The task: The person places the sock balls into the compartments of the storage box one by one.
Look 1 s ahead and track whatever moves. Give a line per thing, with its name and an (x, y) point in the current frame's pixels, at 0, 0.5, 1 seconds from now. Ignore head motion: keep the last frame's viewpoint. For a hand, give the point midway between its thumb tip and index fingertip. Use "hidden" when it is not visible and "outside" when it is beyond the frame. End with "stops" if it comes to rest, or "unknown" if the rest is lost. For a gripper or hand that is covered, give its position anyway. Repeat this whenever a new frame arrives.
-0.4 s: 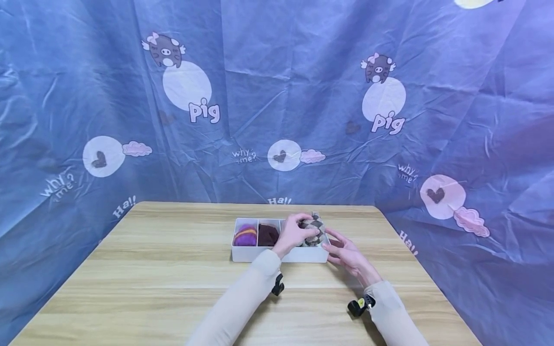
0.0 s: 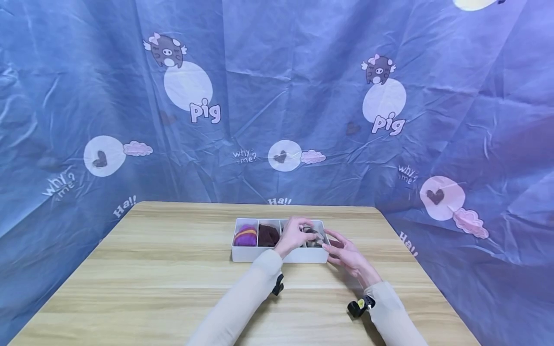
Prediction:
left hand: (322, 232) (319, 231) (307, 230)

